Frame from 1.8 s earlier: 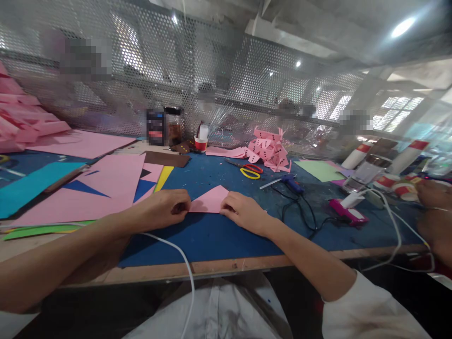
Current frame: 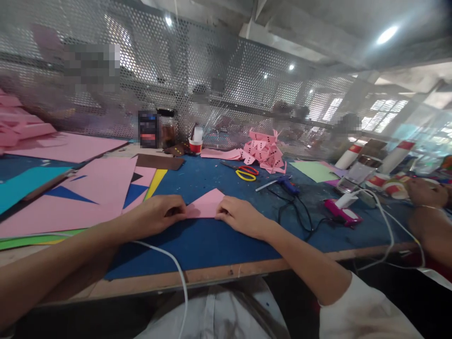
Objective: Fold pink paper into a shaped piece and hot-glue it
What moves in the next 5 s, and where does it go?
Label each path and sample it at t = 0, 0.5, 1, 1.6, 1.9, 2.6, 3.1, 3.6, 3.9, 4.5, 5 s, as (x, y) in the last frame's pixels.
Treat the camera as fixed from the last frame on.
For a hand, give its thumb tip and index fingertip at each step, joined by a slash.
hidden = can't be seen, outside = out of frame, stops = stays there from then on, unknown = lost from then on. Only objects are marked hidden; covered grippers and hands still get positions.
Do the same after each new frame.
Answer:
left hand: (187, 215)/(182, 217) (188, 214)/(183, 215) (188, 214)/(183, 215) (188, 214)/(184, 216) (187, 214)/(183, 215) (185, 214)/(179, 216) (179, 215)/(174, 216) (177, 216)/(171, 216) (177, 216)/(171, 215) (175, 215)/(177, 217) (175, 215)/(184, 220)
right hand: (217, 216)/(219, 217) (225, 217)/(225, 218) (235, 216)/(236, 218) (242, 214)/(244, 216) (242, 213)/(244, 216) (244, 211)/(250, 214) stops

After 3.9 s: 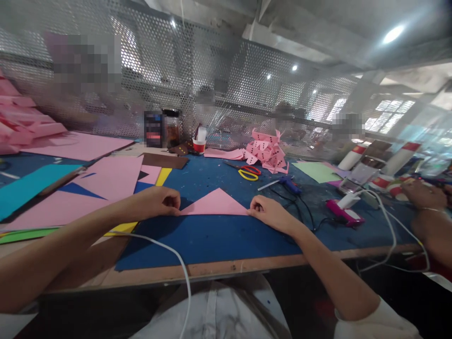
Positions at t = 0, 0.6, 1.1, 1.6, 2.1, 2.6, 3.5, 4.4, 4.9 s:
left hand: (181, 213)/(176, 213) (180, 212)/(181, 214) (180, 212)/(188, 217) (187, 217)/(190, 220) (191, 219)/(204, 213) (196, 220)/(207, 212) (197, 213)/(206, 215) (197, 213)/(214, 213) (198, 212)/(217, 212)

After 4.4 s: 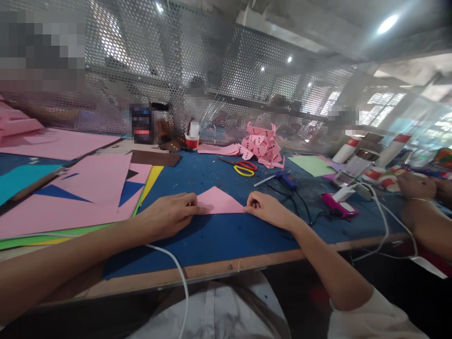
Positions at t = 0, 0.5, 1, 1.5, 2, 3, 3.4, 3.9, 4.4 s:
left hand: (191, 212)/(210, 211) (192, 211)/(212, 210) (191, 212)/(212, 210) (192, 212)/(212, 211) (191, 212)/(211, 212) (195, 213)/(201, 215) (197, 211)/(199, 214) stops
right hand: (245, 208)/(250, 209) (245, 209)/(250, 209) (248, 209)/(251, 209) (250, 209)/(251, 209) (222, 211)/(220, 212) (224, 212)/(225, 212) (225, 210)/(226, 212) (227, 211)/(226, 213) (223, 213)/(225, 213)

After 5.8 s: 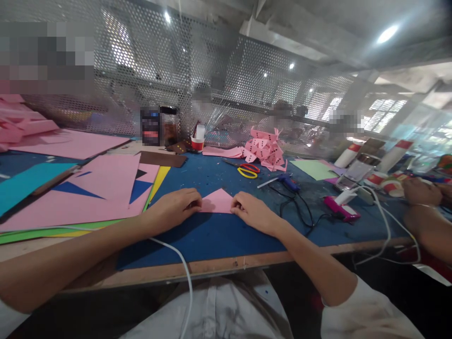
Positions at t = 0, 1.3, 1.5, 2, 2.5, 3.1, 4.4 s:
left hand: (199, 206)/(199, 209) (206, 218)/(218, 211) (208, 219)/(220, 212) (208, 218)/(220, 212) (207, 218)/(220, 212) (207, 219)/(221, 212) (208, 220)/(215, 214)
right hand: (233, 210)/(233, 211) (235, 209)/(233, 209) (237, 209)/(233, 210) (242, 210)/(239, 211) (250, 210)/(248, 211) (264, 207)/(262, 209) (224, 209)/(224, 210)

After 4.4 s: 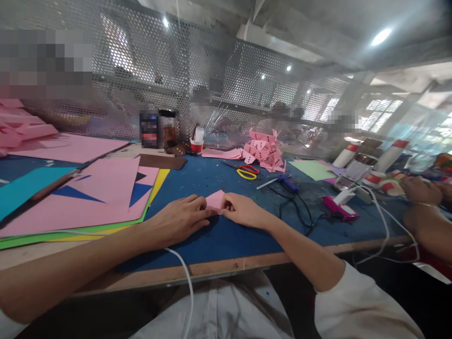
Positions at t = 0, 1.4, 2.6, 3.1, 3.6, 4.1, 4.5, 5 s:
left hand: (208, 221)/(215, 215) (208, 220)/(219, 213) (216, 209)/(216, 211) (207, 209)/(208, 210) (194, 210)/(195, 211) (182, 210)/(182, 212) (178, 205)/(177, 208) (206, 211)/(206, 213)
right hand: (224, 211)/(224, 211) (268, 214)/(266, 214) (226, 213)/(224, 213) stops

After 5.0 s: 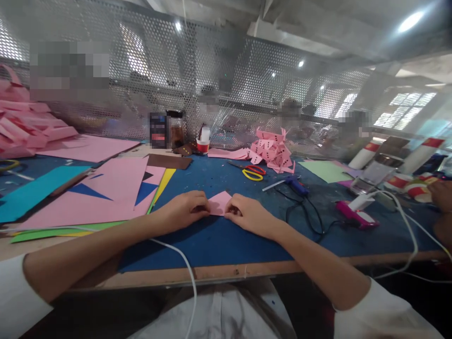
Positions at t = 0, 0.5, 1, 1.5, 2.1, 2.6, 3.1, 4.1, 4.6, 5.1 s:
left hand: (208, 212)/(208, 214) (208, 212)/(208, 214) (209, 211)/(212, 213) (207, 212)/(210, 215) (204, 213)/(219, 213) (204, 212)/(221, 213) (204, 213)/(215, 215) stops
right hand: (227, 216)/(227, 214) (228, 213)/(229, 215) (230, 212)/(233, 212) (240, 212)/(234, 213) (254, 213)/(248, 214) (265, 208)/(259, 209) (219, 213)/(222, 213) (225, 214)/(223, 212) stops

